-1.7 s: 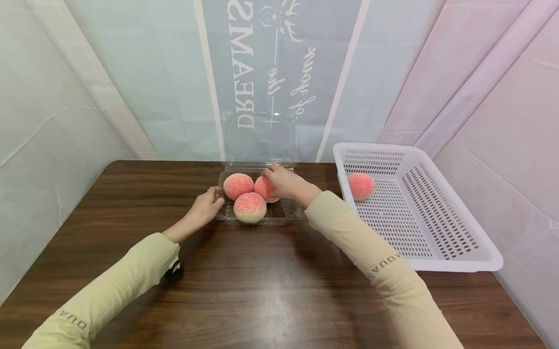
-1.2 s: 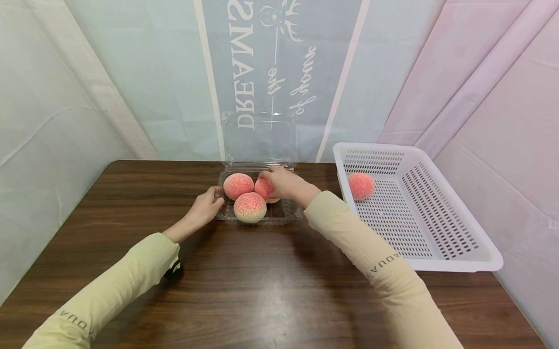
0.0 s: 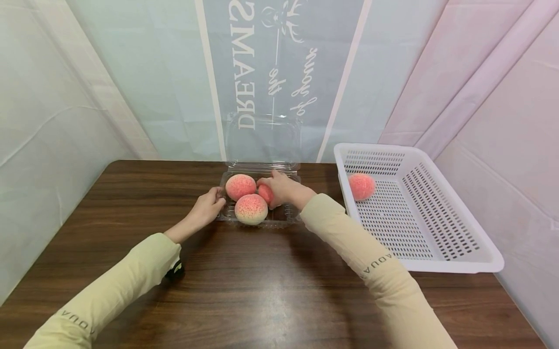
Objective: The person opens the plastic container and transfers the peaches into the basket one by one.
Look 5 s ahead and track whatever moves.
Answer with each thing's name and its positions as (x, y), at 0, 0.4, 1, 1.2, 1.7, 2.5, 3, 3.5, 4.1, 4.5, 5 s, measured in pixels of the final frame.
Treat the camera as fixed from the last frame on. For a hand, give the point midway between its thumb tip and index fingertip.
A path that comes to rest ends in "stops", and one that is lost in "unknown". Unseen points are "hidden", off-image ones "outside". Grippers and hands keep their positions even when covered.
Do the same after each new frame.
pink and yellow peach: (270, 194) (271, 195) (271, 195) (272, 194) (272, 191) (272, 187) (274, 185) (276, 182) (278, 179) (281, 177) (283, 175)
right hand: (266, 197) (267, 200) (268, 199) (268, 198) (270, 195) (269, 193) (271, 192) (273, 189) (277, 187) (280, 184) (282, 180)

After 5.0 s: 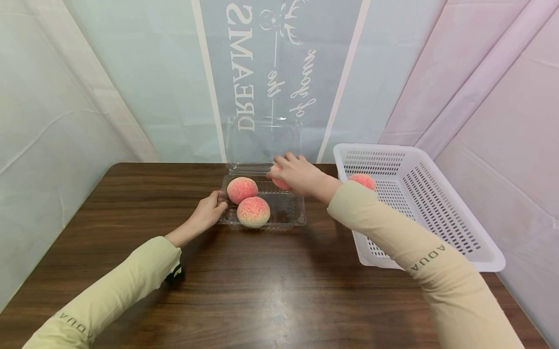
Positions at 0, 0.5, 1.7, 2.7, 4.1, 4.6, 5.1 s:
pink and yellow peach: (283, 176) (287, 173) (298, 166) (309, 163) (326, 162) (331, 162) (337, 161)
right hand: (282, 182) (283, 178) (299, 168) (309, 165) (326, 168) (332, 167) (338, 166)

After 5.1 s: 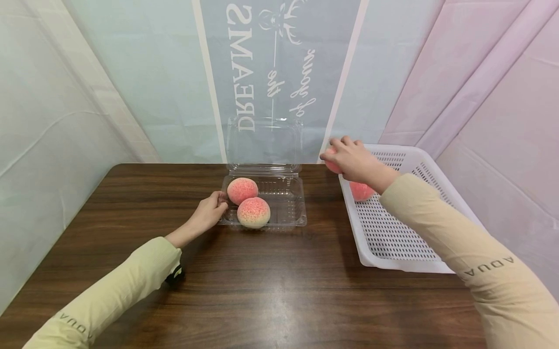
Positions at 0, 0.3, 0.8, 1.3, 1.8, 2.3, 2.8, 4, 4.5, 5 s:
pink and yellow peach: (337, 160) (340, 159) (344, 158) (349, 158) (355, 158) (362, 158) (367, 160) (380, 162) (383, 165) (385, 169)
right hand: (338, 165) (342, 164) (345, 166) (349, 167) (356, 165) (364, 164) (368, 165) (381, 167) (384, 169) (387, 173)

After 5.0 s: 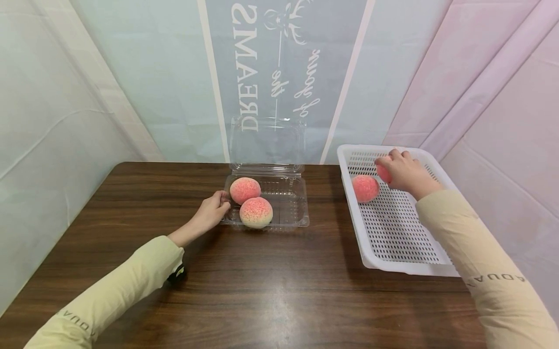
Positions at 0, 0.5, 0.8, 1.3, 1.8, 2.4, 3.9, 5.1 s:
pink and yellow peach: (389, 171) (391, 174) (392, 177) (392, 182) (392, 185) (392, 190) stops
right hand: (390, 175) (391, 177) (391, 179) (391, 184) (390, 188) (388, 187) (384, 179) (379, 172)

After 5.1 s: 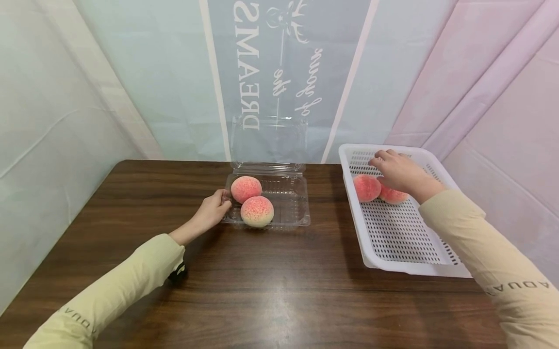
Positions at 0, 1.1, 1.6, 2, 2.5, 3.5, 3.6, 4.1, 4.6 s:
right hand: (380, 172) (375, 169) (372, 169) (368, 168) (362, 169) (353, 173) (352, 173) (348, 173) (344, 174)

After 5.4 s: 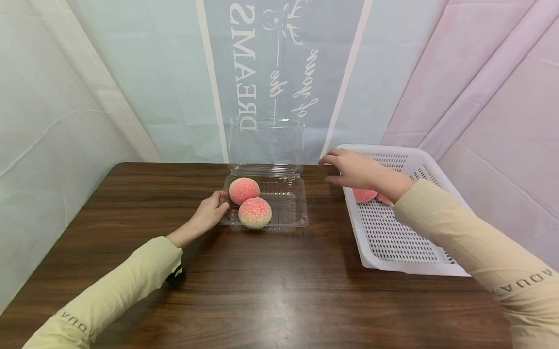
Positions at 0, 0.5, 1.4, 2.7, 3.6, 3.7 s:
right hand: (328, 174) (321, 173) (312, 174) (293, 179) (282, 185) (281, 187)

